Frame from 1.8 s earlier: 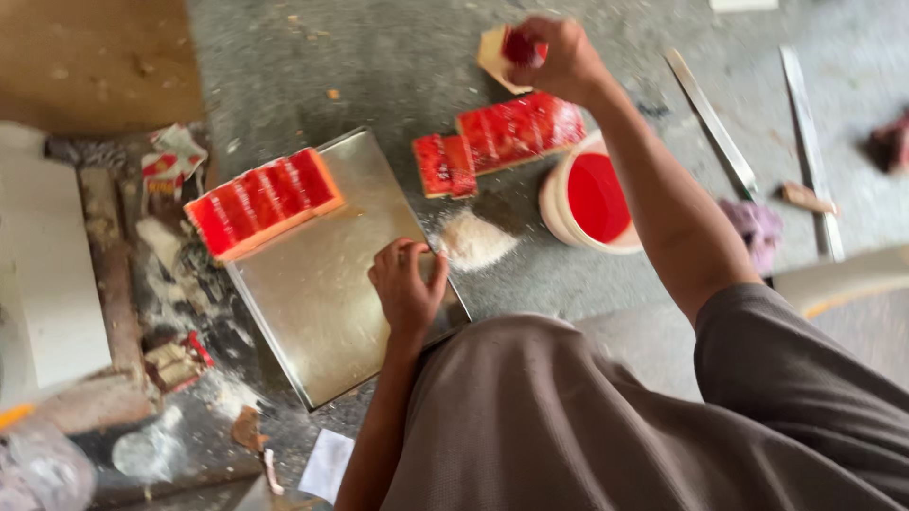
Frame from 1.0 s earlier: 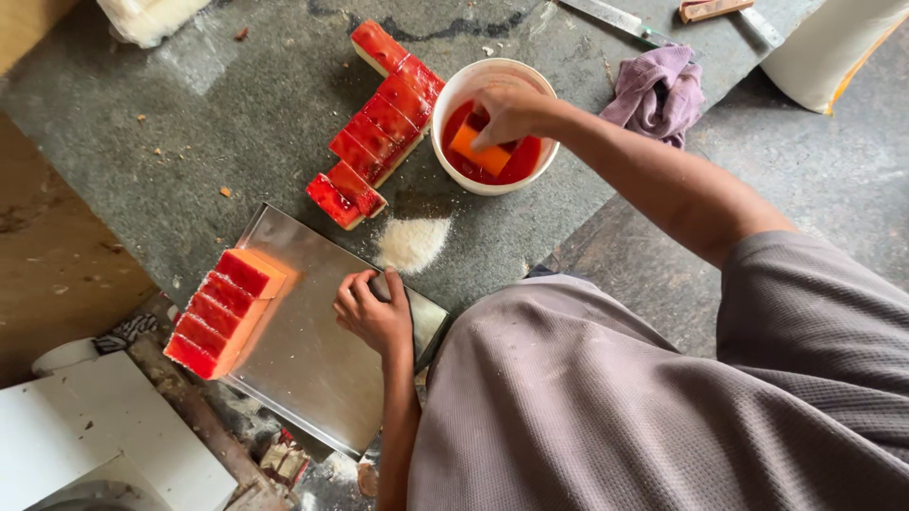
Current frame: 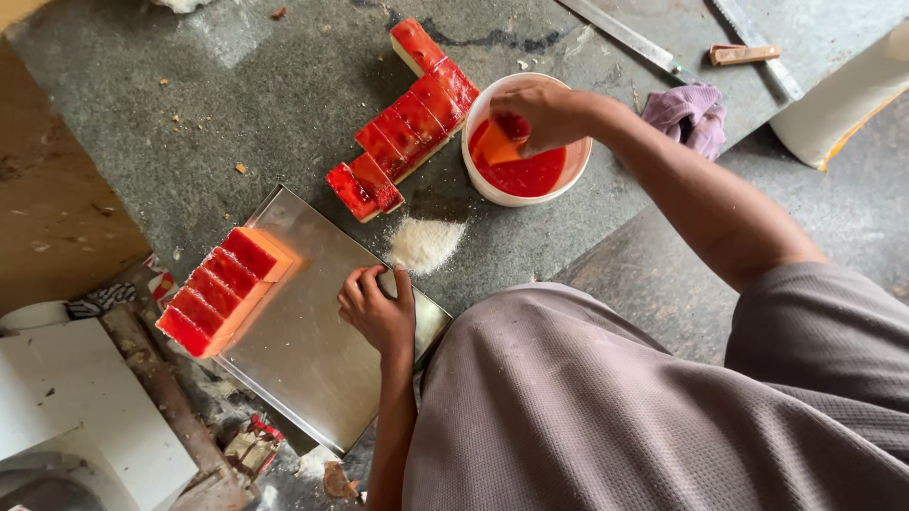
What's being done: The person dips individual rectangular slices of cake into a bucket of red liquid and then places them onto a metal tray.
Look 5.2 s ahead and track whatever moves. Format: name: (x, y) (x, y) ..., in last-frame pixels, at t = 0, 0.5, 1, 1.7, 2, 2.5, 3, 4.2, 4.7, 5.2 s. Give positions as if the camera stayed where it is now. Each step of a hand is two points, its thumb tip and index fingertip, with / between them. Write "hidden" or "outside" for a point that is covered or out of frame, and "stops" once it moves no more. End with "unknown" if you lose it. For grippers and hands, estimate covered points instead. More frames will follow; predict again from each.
red-glazed cake slice: (501, 139) (516, 140) (536, 120) (535, 129) (510, 149) (544, 95) (536, 110) (417, 208) (390, 224) (258, 234)
right hand: (522, 156)/(495, 129) (524, 157)/(512, 122) (550, 98)/(543, 82) (538, 134)/(534, 100) (519, 166)/(514, 149) (550, 83)/(539, 53) (534, 122)/(526, 80) (448, 200)/(397, 172) (403, 233)/(367, 195) (306, 266)/(259, 187)

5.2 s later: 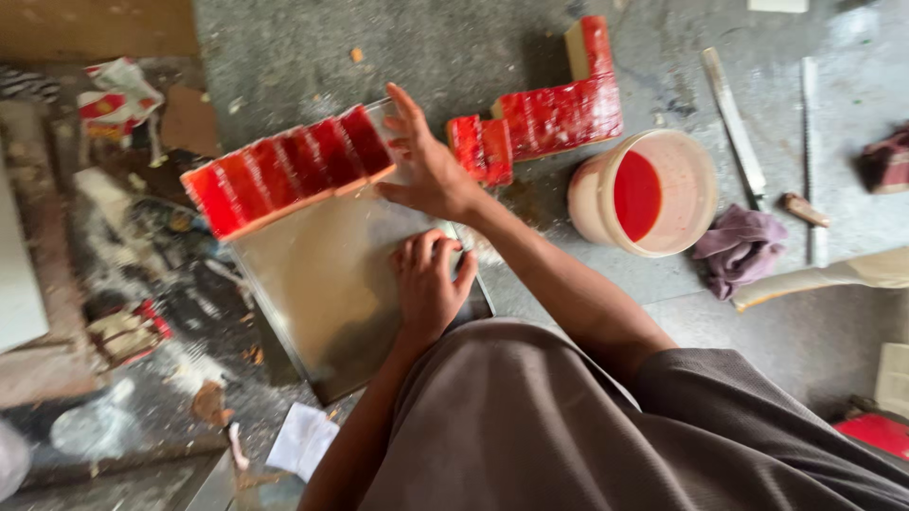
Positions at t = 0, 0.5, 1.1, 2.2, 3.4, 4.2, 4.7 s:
red-glazed cake slice: (591, 48) (592, 45) (628, 175) (598, 185) (727, 179) (620, 171) (510, 207)
left hand: (470, 253)/(456, 248) (468, 244)/(455, 239) (459, 235)/(441, 233) (446, 229)/(427, 232) (456, 226)/(436, 227) (457, 243)/(441, 241) (464, 251)/(449, 247)
right hand: (377, 184)/(397, 78) (580, 51)/outside (611, 194)/(627, 166) (587, 189)/(611, 151) (731, 174)/(741, 129) (613, 190)/(636, 117) (510, 233)/(538, 168)

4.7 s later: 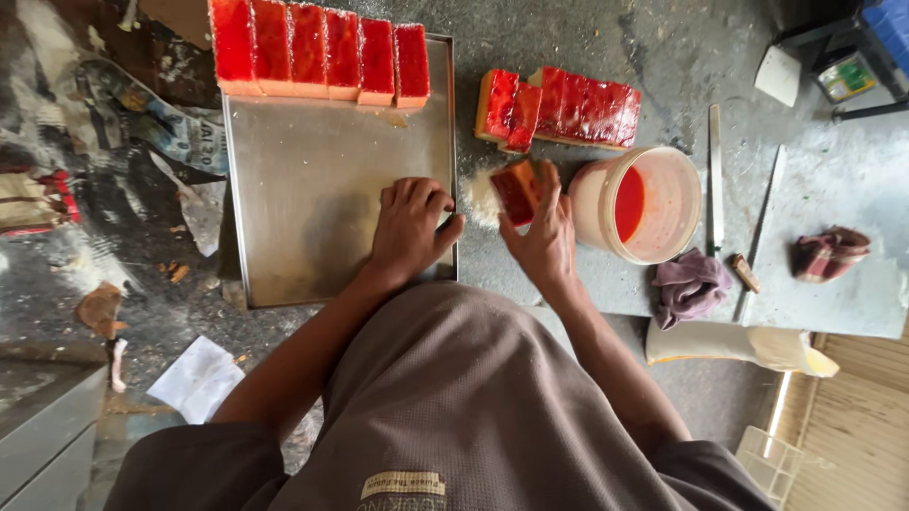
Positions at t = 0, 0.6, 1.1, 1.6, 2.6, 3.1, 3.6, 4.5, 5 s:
red-glazed cake slice: (517, 192) (521, 192) (442, 73) (438, 52) stops
red-glazed cake slice: (496, 105) (496, 105) (496, 105) (497, 110) (620, 180) (594, 182) (594, 198) (727, 205) (794, 210)
left hand: (460, 219)/(446, 211) (462, 218)/(449, 209) (458, 219)/(445, 210) (453, 218)/(440, 212) (453, 193)/(438, 188) (449, 192)/(435, 190) (451, 194)/(435, 191) (456, 198)/(436, 199) (456, 202)/(442, 201)
right hand: (505, 218)/(555, 163) (556, 202)/(520, 147) (429, 127)/(475, 37) (473, 119)/(537, 45) (604, 191)/(628, 189) (587, 202)/(608, 175) (593, 204)/(619, 166) (737, 209)/(764, 180) (754, 216)/(814, 185)

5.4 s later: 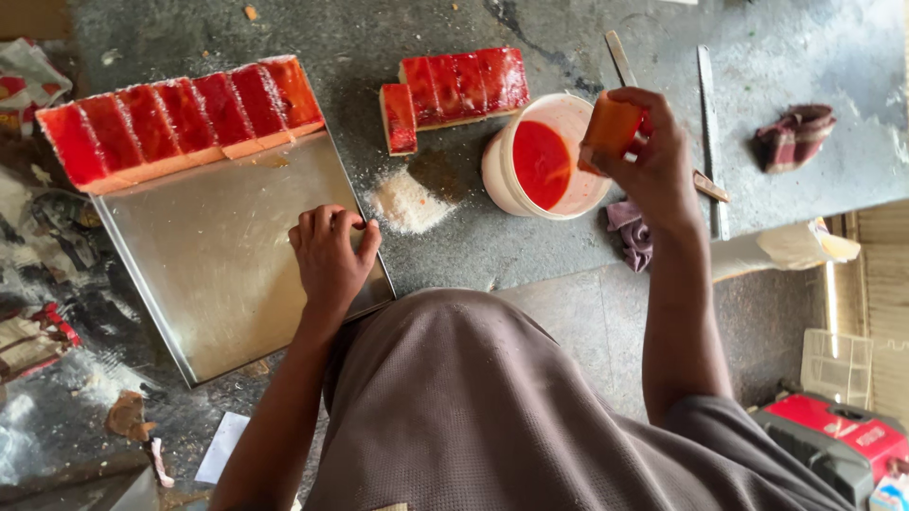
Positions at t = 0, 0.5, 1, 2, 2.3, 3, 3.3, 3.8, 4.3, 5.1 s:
red-glazed cake slice: (612, 132) (418, 184) (412, 180) (106, 225) (103, 201) stops
red-glazed cake slice: (398, 118) (398, 118) (398, 118) (398, 118) (389, 113) (369, 102) (530, 127) (505, 158) (497, 174) (507, 171)
left hand: (370, 221)/(357, 225) (366, 226)/(352, 231) (362, 223)/(346, 228) (360, 239)/(342, 234) (353, 229)/(339, 230) (353, 210)/(340, 212) (353, 213)/(339, 215) stops
right hand: (585, 149)/(612, 94) (418, 196)/(428, 132) (445, 177)/(401, 146) (141, 264)/(97, 180) (292, 133)/(300, 101) (379, 124)/(381, 86) (523, 125)/(533, 88) (490, 182)/(513, 149) (496, 181)/(516, 146) (513, 186)/(520, 177)

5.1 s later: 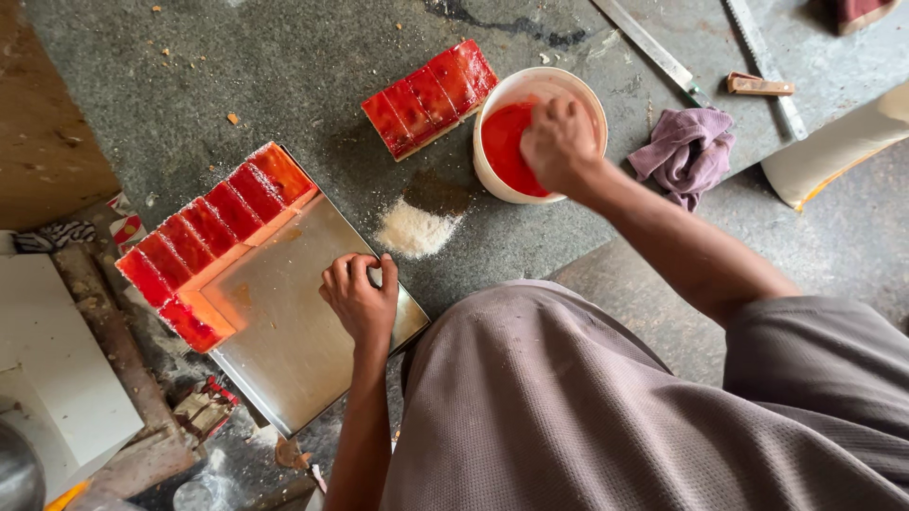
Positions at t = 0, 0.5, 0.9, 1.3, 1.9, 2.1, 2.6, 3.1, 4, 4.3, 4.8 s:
red-glazed cake slice: (520, 152) (524, 148) (541, 131) (566, 103) (550, 119) (558, 104) (557, 101) (409, 191) (399, 195) (275, 263) (213, 324)
left hand: (384, 257)/(374, 268) (388, 259)/(377, 268) (386, 257)/(375, 268) (383, 257)/(374, 268) (382, 255)/(374, 267) (380, 256)/(371, 269) (383, 251)/(375, 264) (387, 251)/(377, 260) (395, 260)/(384, 265) (407, 264)/(395, 268) (400, 286)/(384, 276)
right hand: (531, 166)/(535, 152) (540, 169)/(522, 134) (543, 150)/(544, 119) (568, 98)/(579, 69) (526, 145)/(553, 84) (536, 130)/(560, 70) (548, 124)/(555, 80) (426, 198)/(400, 155) (423, 189)/(389, 169) (301, 255)/(269, 214) (268, 333)/(213, 288)

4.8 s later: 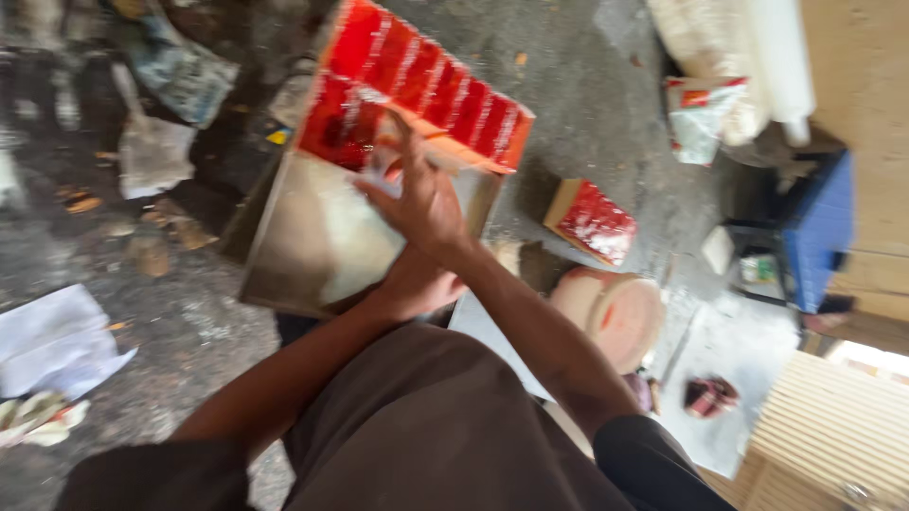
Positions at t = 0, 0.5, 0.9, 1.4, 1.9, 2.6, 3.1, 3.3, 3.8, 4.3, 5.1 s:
red-glazed cake slice: (365, 135) (380, 88) stops
red-glazed cake slice: (570, 207) (568, 186) (614, 188) hidden hidden (582, 256) (596, 259) (602, 261) (615, 267) (680, 276) (682, 284)
left hand: (471, 277)/(468, 256) (480, 248)/(472, 246) (493, 229)/(486, 226) (486, 205)/(471, 200) (485, 211)/(468, 207) (480, 211)/(465, 208) (477, 210)/(459, 208) (479, 213)/(461, 211) (480, 212)/(467, 212) (481, 215)/(469, 216) (491, 215)/(477, 216)
right hand: (361, 188)/(401, 113) (544, 184)/(575, 156) (587, 200)/(623, 165) (613, 245)/(613, 243) (580, 249)/(596, 236) (564, 265)/(587, 248) (583, 258)/(597, 249) (588, 268)/(596, 247) (596, 285)/(609, 258) (688, 274)/(684, 255) (648, 285)/(682, 268)

